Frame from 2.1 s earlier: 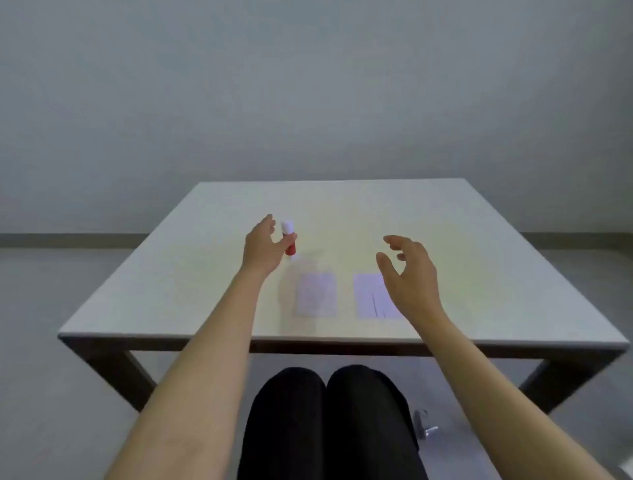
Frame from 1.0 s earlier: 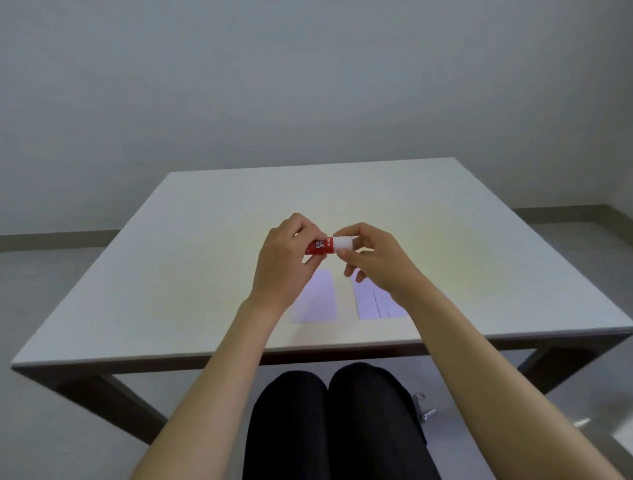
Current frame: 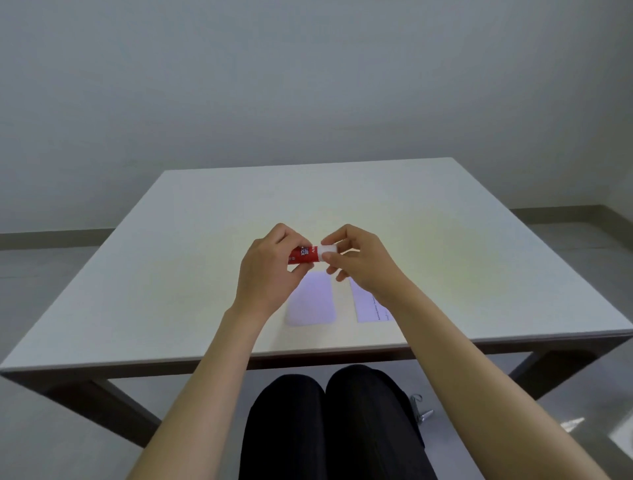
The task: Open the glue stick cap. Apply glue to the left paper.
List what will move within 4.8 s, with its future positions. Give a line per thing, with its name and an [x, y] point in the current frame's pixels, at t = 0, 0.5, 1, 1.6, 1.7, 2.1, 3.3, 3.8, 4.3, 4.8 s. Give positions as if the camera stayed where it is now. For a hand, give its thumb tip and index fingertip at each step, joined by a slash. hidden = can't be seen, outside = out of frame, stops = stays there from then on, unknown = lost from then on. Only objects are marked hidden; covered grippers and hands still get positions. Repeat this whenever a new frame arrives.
red and white glue stick: [302, 254] [274, 244] [294, 240] [316, 242] [313, 235] [314, 233] [312, 244] [349, 246] [312, 273] [321, 271]
small white glue cap: [328, 253] [395, 239] [394, 242] stops
left hand: [311, 262]/[307, 248] [276, 242]/[275, 234] [294, 234]/[284, 235] [316, 237]/[315, 233] [312, 232]/[312, 227] [312, 230]/[311, 226] [310, 241]/[307, 237] [294, 297]/[285, 253] [304, 317]/[300, 267] [304, 318]/[297, 267]
right hand: [324, 254]/[325, 249] [394, 239]/[396, 232] [363, 238]/[373, 209] [342, 234]/[331, 258] [336, 242]/[330, 240] [335, 235]/[328, 243] [334, 236]/[315, 262] [351, 238]/[347, 242] [304, 276]/[302, 270] [312, 274]/[308, 272]

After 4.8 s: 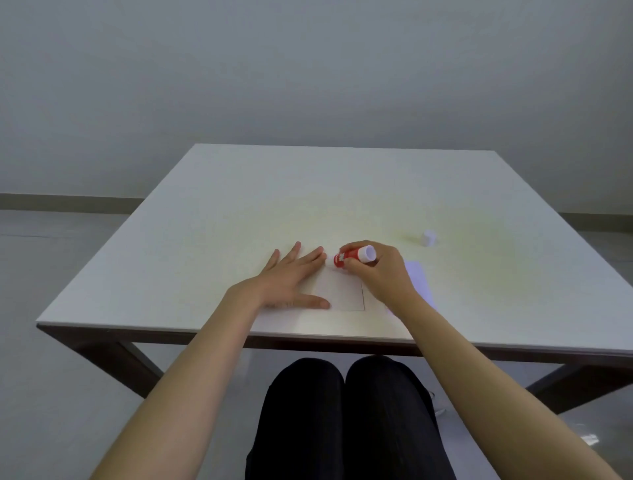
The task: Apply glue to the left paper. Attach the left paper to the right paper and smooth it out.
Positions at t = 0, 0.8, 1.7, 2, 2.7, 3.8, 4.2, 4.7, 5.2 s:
red and white glue stick: [352, 257] [352, 282] [388, 272] [362, 268] [368, 261] [342, 263] [357, 272] [398, 255] [366, 260]
left hand: [330, 303]/[325, 251] [330, 303]/[324, 249] [330, 305]/[325, 251] [330, 303]/[323, 249] [330, 304]/[324, 250] [330, 305]/[326, 249] [330, 303]/[324, 247] [335, 299]/[325, 240] [371, 252]/[369, 250]
right hand: [342, 260]/[339, 257] [345, 286]/[339, 285] [383, 268]/[378, 273] [360, 267]/[354, 270] [363, 263]/[359, 263] [337, 262]/[334, 264] [351, 272]/[347, 274] [404, 250]/[400, 252] [370, 260]/[356, 262]

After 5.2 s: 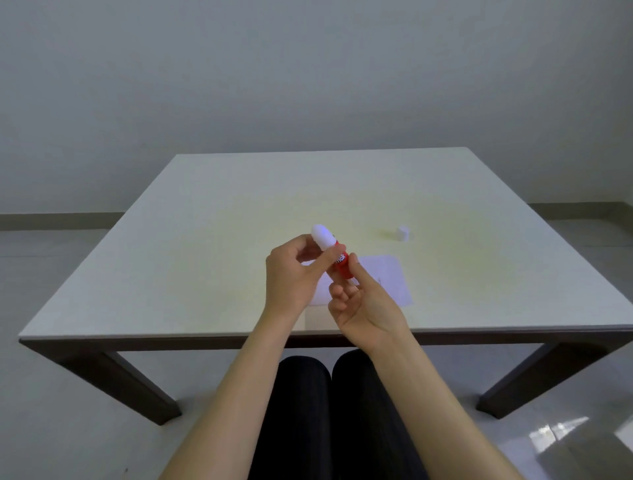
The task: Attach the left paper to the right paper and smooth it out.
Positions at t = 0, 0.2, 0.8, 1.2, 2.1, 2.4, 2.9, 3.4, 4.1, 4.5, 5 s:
red and white glue stick: [338, 255] [303, 217] [272, 223] stops
plain white paper slip: [322, 287] [322, 287] [322, 287] [322, 287] [350, 247] [374, 249] [385, 272] [387, 275] [389, 276] [390, 277] [340, 275]
left hand: [342, 247]/[340, 246] [306, 207]/[307, 224] [274, 216]/[274, 225] [282, 230]/[253, 212] [320, 256]/[328, 263] [345, 254]/[349, 258] [356, 276]/[360, 281] [359, 279]/[361, 285] [365, 277]/[358, 260] [379, 296]/[375, 260] [330, 291]/[328, 256]
right hand: [342, 256]/[329, 258] [337, 268]/[331, 268] [336, 283]/[327, 276] [287, 316]/[304, 282] [383, 260]/[382, 258] [402, 259]/[399, 266] [407, 283]/[411, 291] [409, 287]/[411, 293] [413, 291]/[415, 289] [411, 290]/[414, 289] [391, 273]/[383, 266]

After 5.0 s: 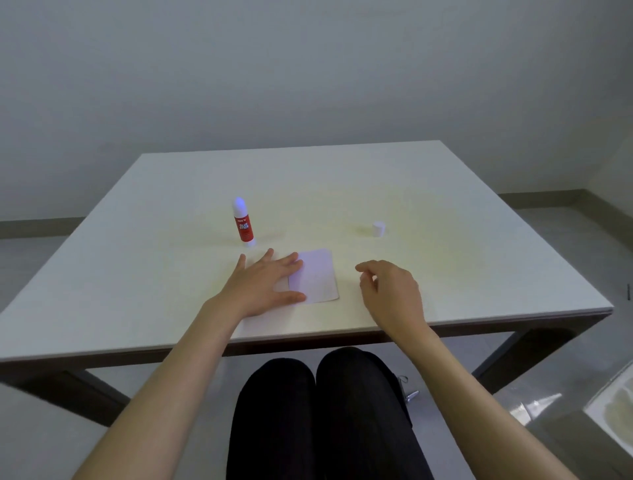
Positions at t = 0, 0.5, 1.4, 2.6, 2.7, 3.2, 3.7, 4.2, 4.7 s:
left hand: [306, 292]/[303, 256] [305, 294]/[299, 251] [305, 300]/[297, 248] [304, 302]/[297, 247] [304, 303]/[296, 246] [302, 305]/[297, 248] [302, 305]/[297, 248] [303, 304]/[297, 248] [246, 230]/[231, 214]
right hand: [366, 270]/[358, 263] [307, 272]/[313, 243] [313, 303]/[319, 267] [289, 320]/[297, 275] [305, 303]/[313, 262] [311, 304]/[319, 263] [316, 322]/[327, 281] [307, 310]/[322, 265] [316, 307]/[329, 277]

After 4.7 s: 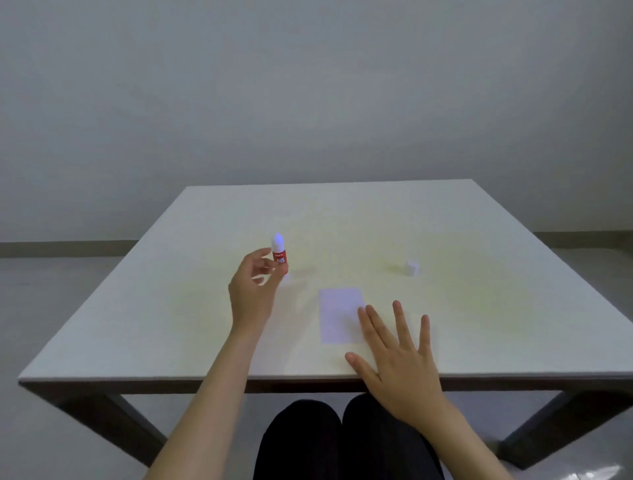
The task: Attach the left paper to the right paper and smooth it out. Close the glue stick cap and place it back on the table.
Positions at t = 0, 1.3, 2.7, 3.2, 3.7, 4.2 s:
red and white glue stick: [280, 259] [347, 282] [332, 275] [324, 271] [307, 289] [322, 296]
small white glue cap: [412, 267] [412, 267] [412, 267] [400, 270] [388, 273] [356, 277]
left hand: [284, 265]/[271, 249] [346, 267]/[347, 261] [328, 262]/[328, 256] [325, 261]/[329, 269] [321, 285]/[321, 269] [340, 296]/[335, 276]
right hand: [351, 347]/[363, 315] [345, 310]/[354, 307] [355, 281]/[349, 295] [355, 277]/[387, 235] [387, 273]/[386, 260] [359, 284]/[355, 266]

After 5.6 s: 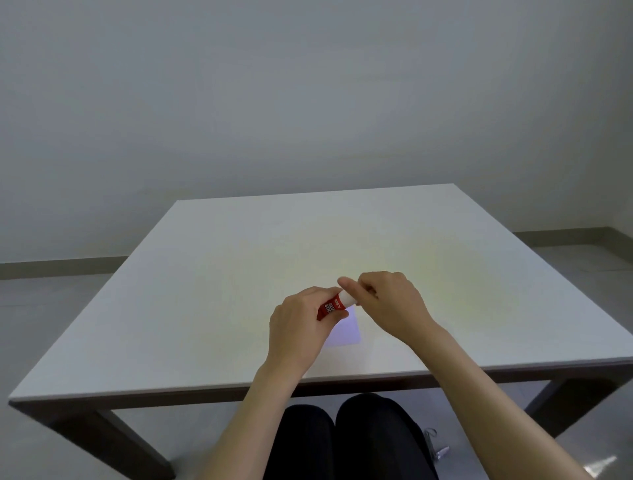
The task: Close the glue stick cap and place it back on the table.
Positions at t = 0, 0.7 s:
red and white glue stick: [329, 307] [284, 265]
small white glue cap: [347, 297] [281, 246]
left hand: [344, 308]/[347, 292] [293, 258]/[276, 258]
right hand: [340, 280]/[358, 301] [352, 299]/[345, 283]

